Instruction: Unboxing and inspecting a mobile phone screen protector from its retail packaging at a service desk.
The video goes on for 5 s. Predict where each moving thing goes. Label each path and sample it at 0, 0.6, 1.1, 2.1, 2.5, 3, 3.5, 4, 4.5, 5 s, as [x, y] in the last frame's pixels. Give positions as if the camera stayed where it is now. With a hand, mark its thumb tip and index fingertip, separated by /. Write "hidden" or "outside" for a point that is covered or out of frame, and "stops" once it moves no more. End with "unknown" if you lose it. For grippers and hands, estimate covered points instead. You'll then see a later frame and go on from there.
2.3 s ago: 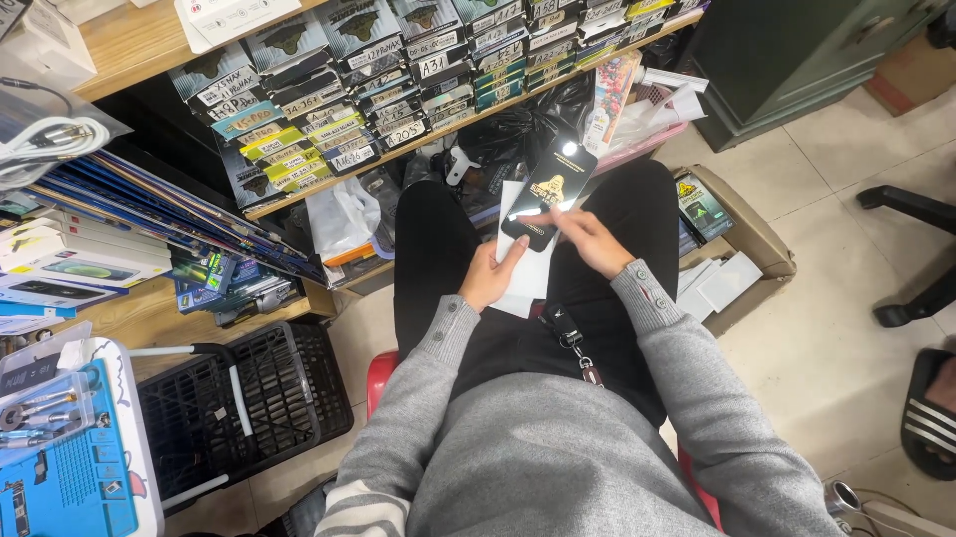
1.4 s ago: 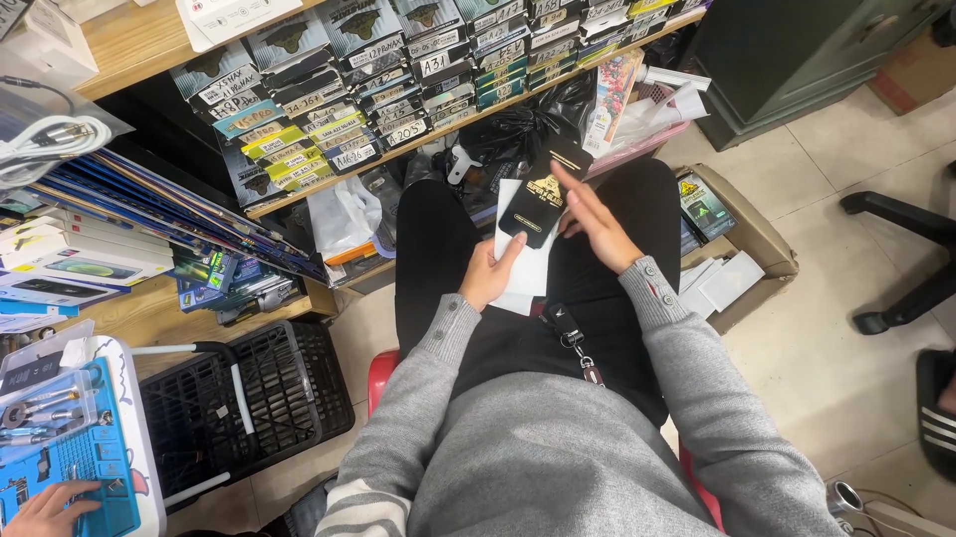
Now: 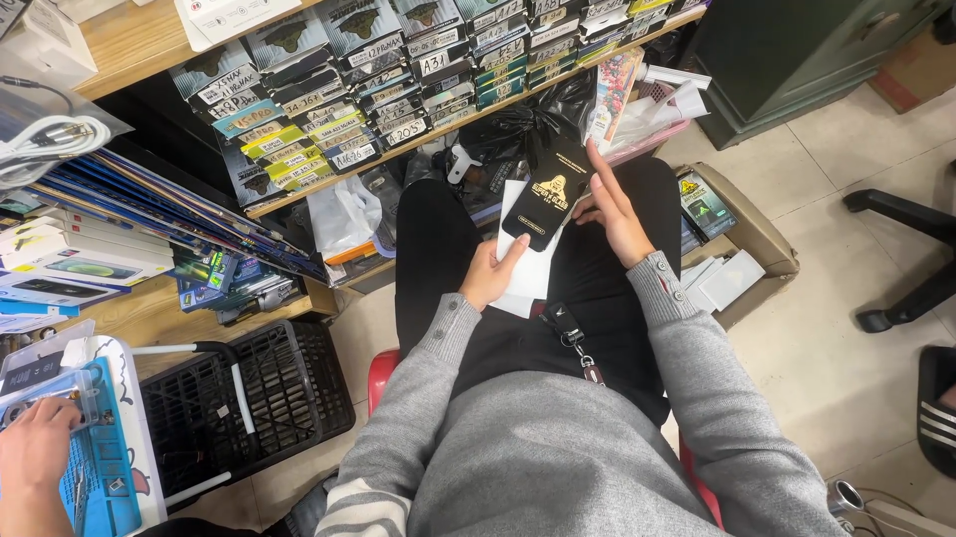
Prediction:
right hand: [596, 175]/[588, 142] [536, 224]/[515, 199] [546, 220]/[519, 217] [551, 204]/[533, 179] [531, 234]/[508, 217] [545, 214]/[539, 175] [538, 226]/[526, 188] [561, 195]/[538, 188] [537, 219]/[520, 193] [546, 216]/[522, 208]

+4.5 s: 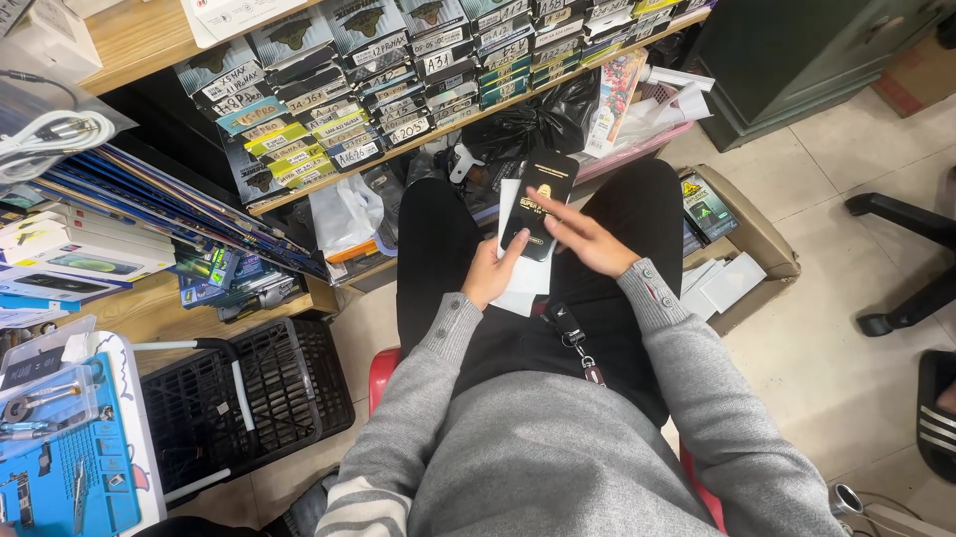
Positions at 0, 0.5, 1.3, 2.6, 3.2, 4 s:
black screen protector with gold logo: [539, 204] [538, 201] [551, 210] [589, 172] [590, 175] [562, 206]
left hand: [535, 226]/[528, 264] [529, 230]/[529, 259] [541, 234]/[534, 268] [536, 244]/[538, 243] stops
right hand: [541, 219]/[524, 193] [550, 216]/[526, 208] [555, 208]/[553, 201] [596, 174]/[600, 171] [598, 175]/[597, 171] [588, 182]/[589, 160]

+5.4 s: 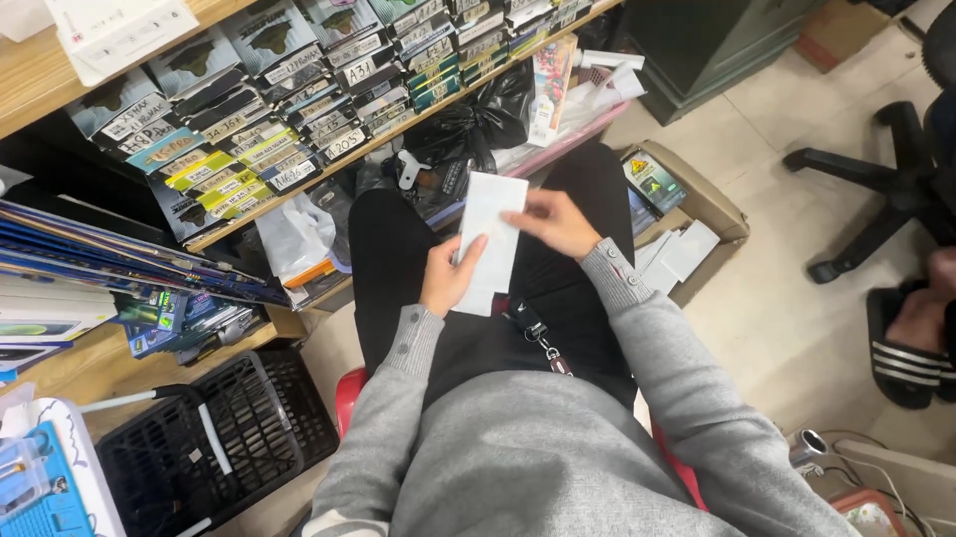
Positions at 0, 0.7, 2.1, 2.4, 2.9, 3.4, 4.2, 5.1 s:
white paper sleeve: [491, 233] [692, 209] [678, 257] stops
white paper sleeve: [475, 301] [484, 260] [482, 262] [477, 266] [472, 263] [479, 267] [465, 279] [446, 273]
black screen protector with gold logo: hidden hidden hidden hidden hidden [491, 216] [490, 220] [445, 210]
left hand: [489, 236]/[491, 243] [482, 234]/[497, 236] [483, 247]/[493, 228] [498, 259]/[463, 209] [438, 223]/[501, 237] [457, 229]/[512, 255] [459, 226]/[499, 253] [415, 218]/[463, 231]
right hand: [498, 217]/[497, 210] [686, 217]/[699, 208] [668, 142]/[663, 142] [498, 201]/[499, 200] [488, 208]/[487, 212] [505, 188]/[502, 194] [509, 190]/[503, 192] [458, 249]/[433, 225]

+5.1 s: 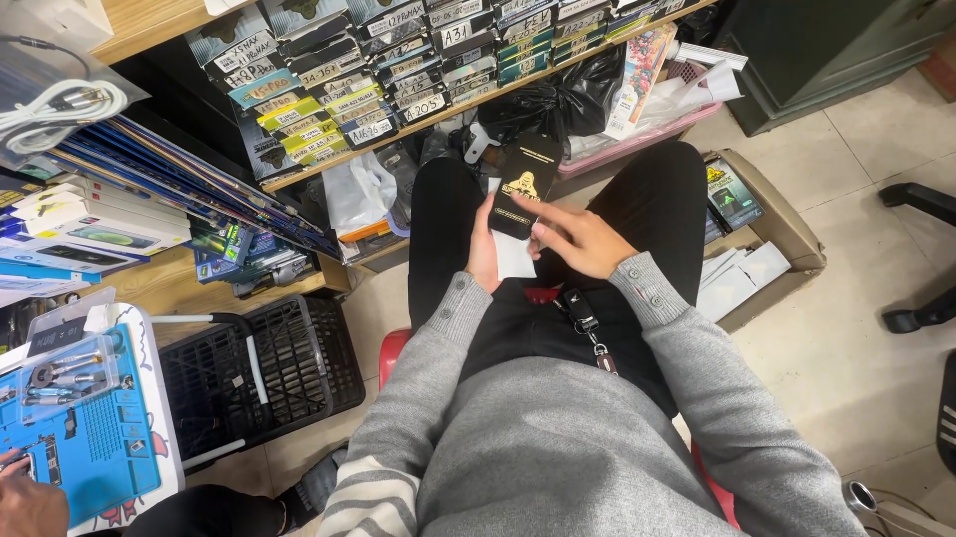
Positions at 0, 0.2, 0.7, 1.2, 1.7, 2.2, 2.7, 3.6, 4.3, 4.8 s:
black screen protector with gold logo: [523, 186] [520, 186] [541, 194] [545, 193] [540, 191] [550, 203] [525, 184] [525, 184] [533, 187] [517, 178]
left hand: [492, 190]/[537, 211] [489, 190]/[524, 200] [507, 194]/[549, 221] [510, 197]/[550, 222] [508, 194]/[546, 219] [519, 200]/[554, 229] [501, 189]/[538, 211] [496, 182]/[541, 204] [501, 190]/[543, 212] [484, 187]/[533, 200]
right hand: [535, 227]/[513, 199] [534, 229]/[510, 204] [573, 192]/[552, 152] [565, 204]/[545, 169] [538, 224]/[518, 188] [579, 191]/[564, 149] [533, 226]/[510, 195] [535, 226]/[511, 199] [568, 195]/[551, 159] [526, 235]/[500, 222]

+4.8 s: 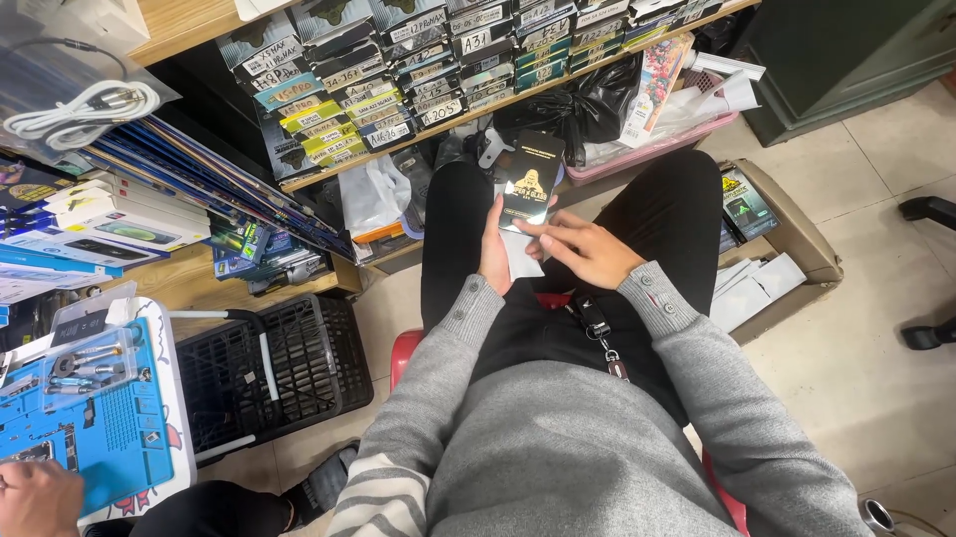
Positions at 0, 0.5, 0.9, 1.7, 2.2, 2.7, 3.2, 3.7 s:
black screen protector with gold logo: [532, 183] [543, 191] [561, 205] [561, 203] [555, 199] [546, 193] stops
left hand: [499, 192]/[547, 206] [509, 194]/[553, 215] [527, 200]/[566, 226] [530, 200]/[567, 224] [522, 198]/[561, 222] [515, 196]/[555, 215] [516, 199]/[554, 213] [518, 197]/[557, 206]
right hand: [540, 240]/[515, 227] [577, 197]/[570, 235] [586, 188]/[577, 148] [578, 197]/[564, 167] [551, 221]/[539, 180] [548, 240]/[522, 224] [546, 240]/[521, 235] [556, 230]/[530, 236]

